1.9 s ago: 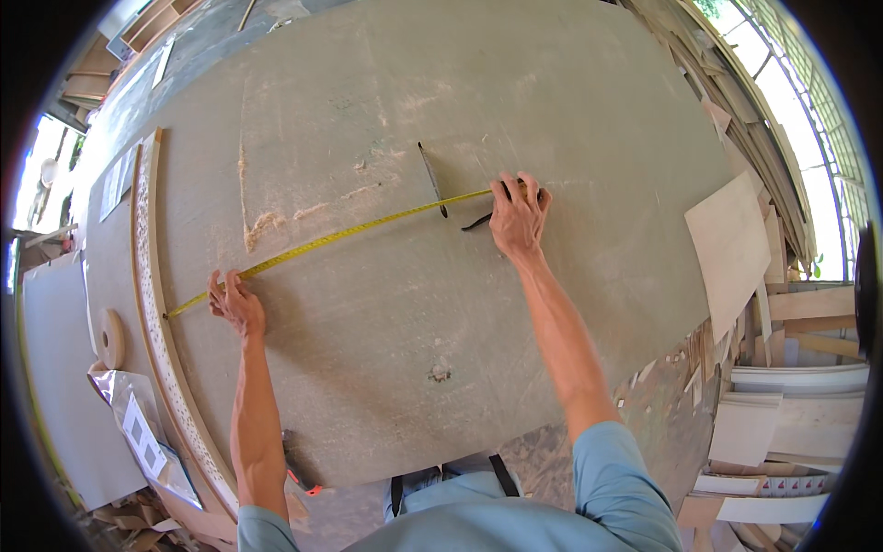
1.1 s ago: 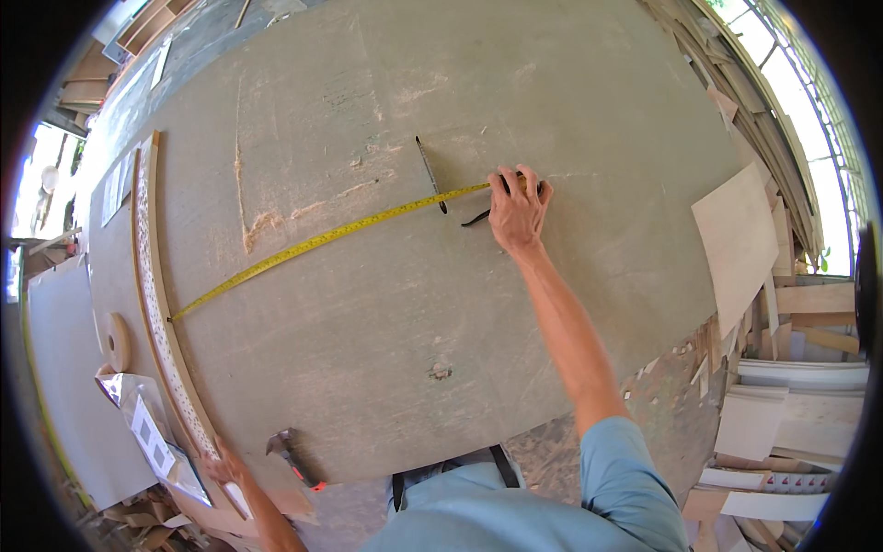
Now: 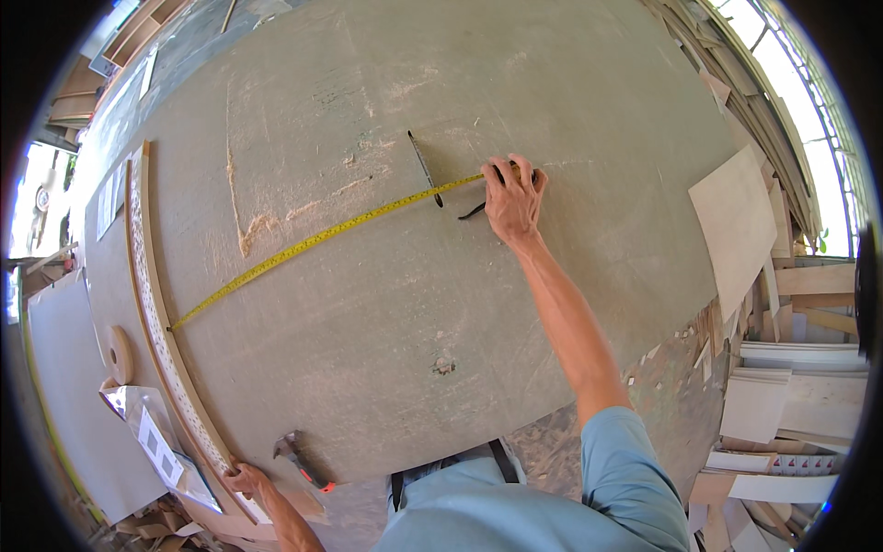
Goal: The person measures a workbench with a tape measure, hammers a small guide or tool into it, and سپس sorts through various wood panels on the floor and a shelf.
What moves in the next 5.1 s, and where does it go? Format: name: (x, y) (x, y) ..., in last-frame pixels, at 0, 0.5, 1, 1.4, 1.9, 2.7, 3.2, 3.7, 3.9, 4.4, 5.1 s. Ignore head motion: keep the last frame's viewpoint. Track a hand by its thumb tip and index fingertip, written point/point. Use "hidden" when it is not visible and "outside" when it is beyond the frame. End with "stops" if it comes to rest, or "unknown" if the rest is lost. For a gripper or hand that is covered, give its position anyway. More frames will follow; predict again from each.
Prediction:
tape measure with yellow blade: (506, 172) (506, 173) (507, 173) (505, 172) (506, 174) (507, 175) (505, 173) (504, 174) (509, 172) (513, 187) (486, 450)
long white wooden guide board: (156, 335) (156, 335) (155, 334) (153, 338) (156, 334) (156, 336) (154, 337) (154, 337) (156, 331) (172, 331) (193, 347)
left hand: (231, 457)/(231, 470) (230, 457)/(230, 470) (231, 457)/(231, 470) (230, 459)/(231, 471) (230, 457)/(230, 469) (229, 456)/(226, 468) (227, 459)/(223, 470) (229, 459)/(225, 470) (229, 455)/(226, 467) (242, 451)/(230, 459) (273, 503)/(276, 496)
right hand: (494, 182)/(490, 172) (494, 185)/(489, 171) (493, 184)/(488, 170) (492, 183)/(488, 171) (492, 184)/(488, 171) (490, 183)/(488, 173) (489, 182)/(487, 173) (490, 184)/(486, 172) (494, 182)/(490, 170) (513, 194)/(506, 178) (476, 435)/(481, 425)

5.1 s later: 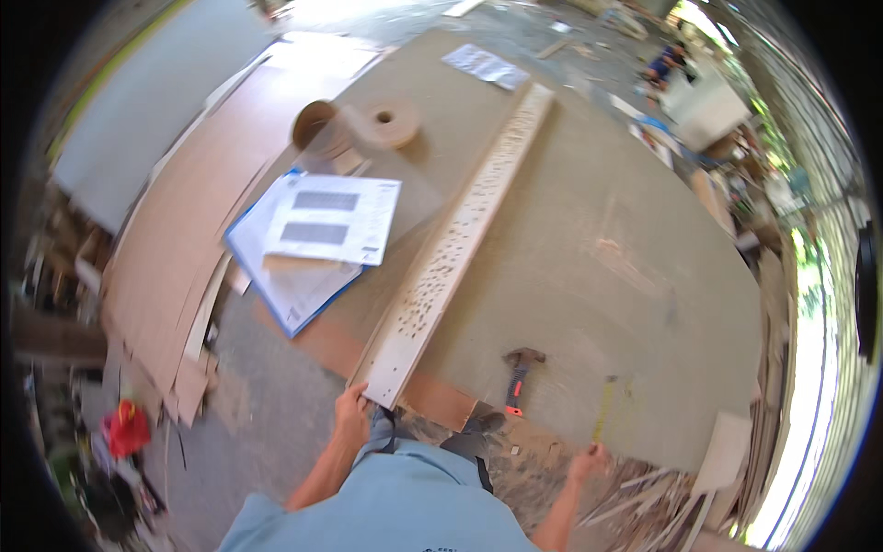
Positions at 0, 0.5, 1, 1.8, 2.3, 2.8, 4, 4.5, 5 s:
tape measure with yellow blade: (596, 454) (421, 384) (362, 296) (349, 286) stops
claw hammer with red and black handle: (519, 379) (519, 379) (517, 370) (528, 378) (426, 351) (422, 317) (484, 196) (486, 182) (511, 149)
long white wooden guide board: (469, 221) (475, 182) stops
left hand: (360, 386)/(366, 383) (408, 387)/(408, 370) (373, 311)/(363, 282) (425, 271)/(426, 242) (457, 261)/(449, 219) stops
right hand: (591, 443)/(594, 440) (432, 374)/(437, 359) (490, 377)/(508, 369) (521, 393)/(510, 390) (417, 370)/(428, 370) (412, 338)/(425, 346) (480, 213)/(488, 228) (481, 201)/(491, 215) (506, 163)/(510, 180)

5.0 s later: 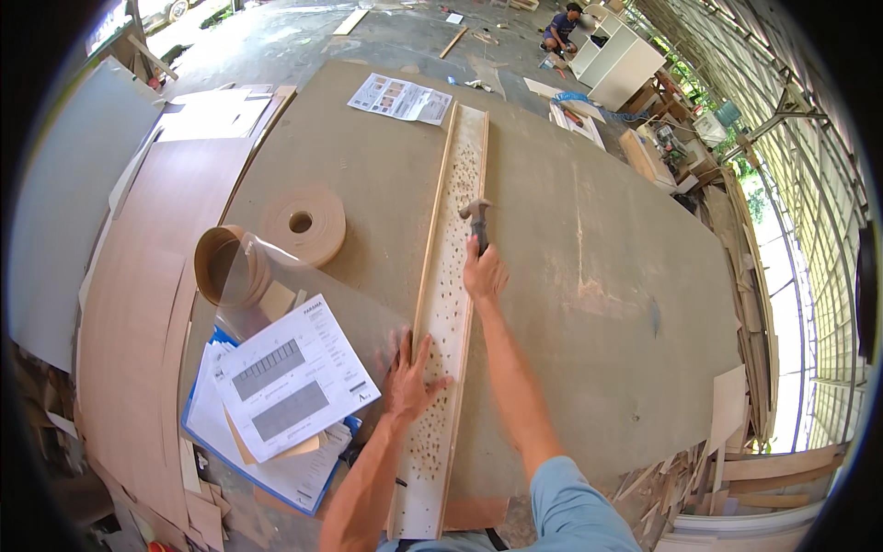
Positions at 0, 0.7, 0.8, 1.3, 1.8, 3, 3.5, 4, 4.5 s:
claw hammer with red and black handle: (479, 228) (475, 189) (470, 203) (430, 338) stops
left hand: (447, 380)/(426, 338) (447, 384)/(426, 340) (444, 383)/(419, 338) (431, 354)/(405, 325) (418, 358)/(399, 326) unknown
right hand: (471, 239)/(478, 256) (465, 198)/(477, 212) (459, 216)/(472, 227) (462, 416)/(469, 412) (508, 546)/(507, 546) (557, 511)/(552, 511) (561, 520)/(560, 522) (614, 476)/(609, 477) (681, 458)/(676, 455)

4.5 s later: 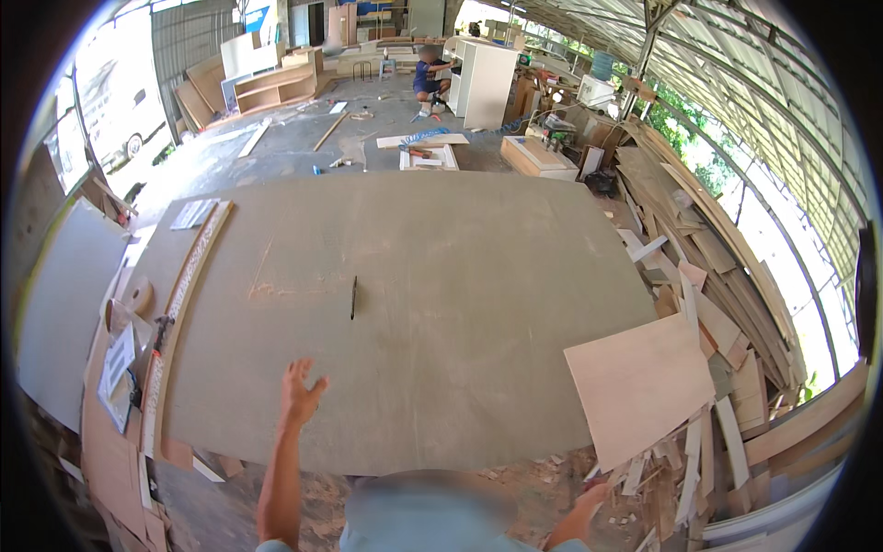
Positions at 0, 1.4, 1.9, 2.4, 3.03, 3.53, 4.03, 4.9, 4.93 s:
rectangular pale plywood panel: (642, 386) (596, 406) (555, 411) (521, 417) (524, 417) (529, 421) (531, 425) (486, 449) (488, 448)
left hand: (325, 385)/(310, 366) (323, 419)/(317, 405) (328, 417)/(321, 402) (327, 430)/(321, 412) (322, 447)/(310, 428) (359, 485)/(349, 474) (457, 501)/(461, 497) (372, 532)/(367, 519) (363, 536)/(357, 523)
right hand: (609, 479)/(598, 477) (592, 480)/(580, 488) (559, 488)/(551, 498) (535, 492)/(530, 497) (534, 484)/(533, 484) (549, 489)/(535, 492) (551, 466)/(544, 463) (561, 444)/(555, 440) (552, 444)/(546, 440)

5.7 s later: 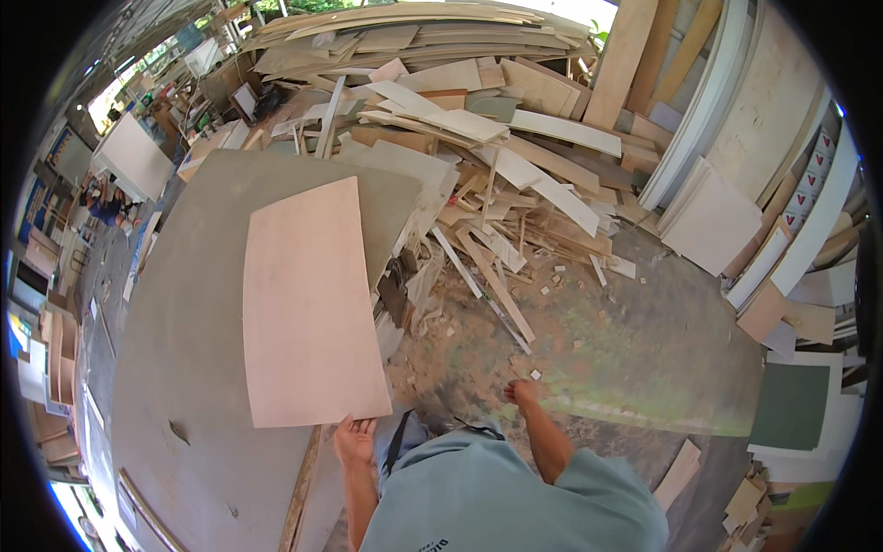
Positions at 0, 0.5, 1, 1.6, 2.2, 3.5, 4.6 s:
rectangular pale plywood panel: (309, 304) (330, 251) (342, 207) (342, 191) stops
left hand: (347, 416)/(355, 409) (387, 323)/(405, 327) (405, 245)/(419, 257) (418, 207)/(420, 213) (523, 301)/(522, 305) (630, 288)/(630, 288) (648, 321)/(647, 322)
right hand: (511, 381)/(507, 383) (527, 370)/(521, 372) (548, 328)/(544, 331) (564, 393)/(558, 393) (663, 341)/(662, 341) (642, 194)/(642, 196) (627, 214)/(628, 215)

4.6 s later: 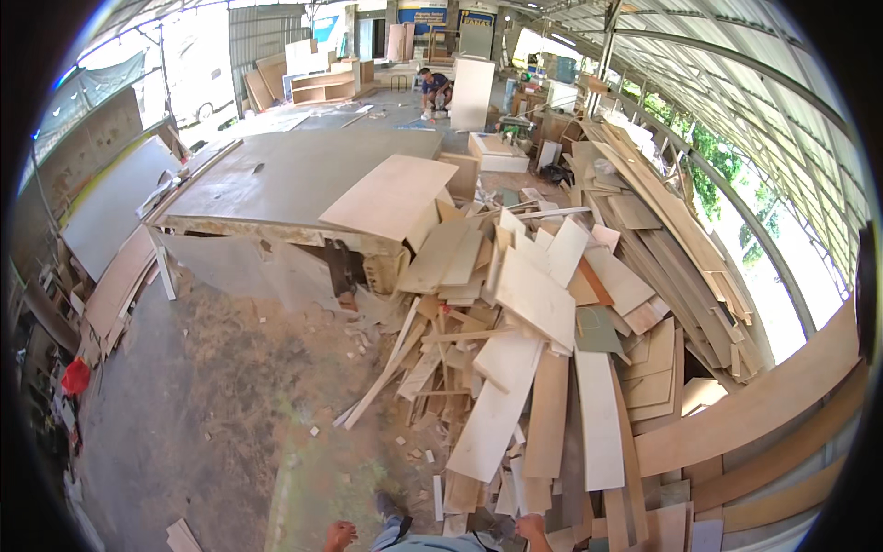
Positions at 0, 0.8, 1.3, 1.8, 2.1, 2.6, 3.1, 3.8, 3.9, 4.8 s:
left hand: (349, 523)/(351, 525) (315, 515)/(316, 515) (315, 490)/(317, 491) (298, 419)/(300, 421) (301, 408)/(300, 412) (280, 376)/(278, 380) (273, 337)/(274, 341) (271, 353)/(273, 357) (272, 350)/(273, 354) (300, 244)/(303, 251)
right hand: (515, 520)/(515, 523) (455, 469)/(458, 470) (449, 474)/(453, 473) (401, 343)/(404, 345) (385, 366)/(392, 368) (380, 387)/(384, 388) (359, 362)/(361, 366) (365, 388)/(369, 394) (367, 389)/(372, 394) (359, 400)/(361, 406)

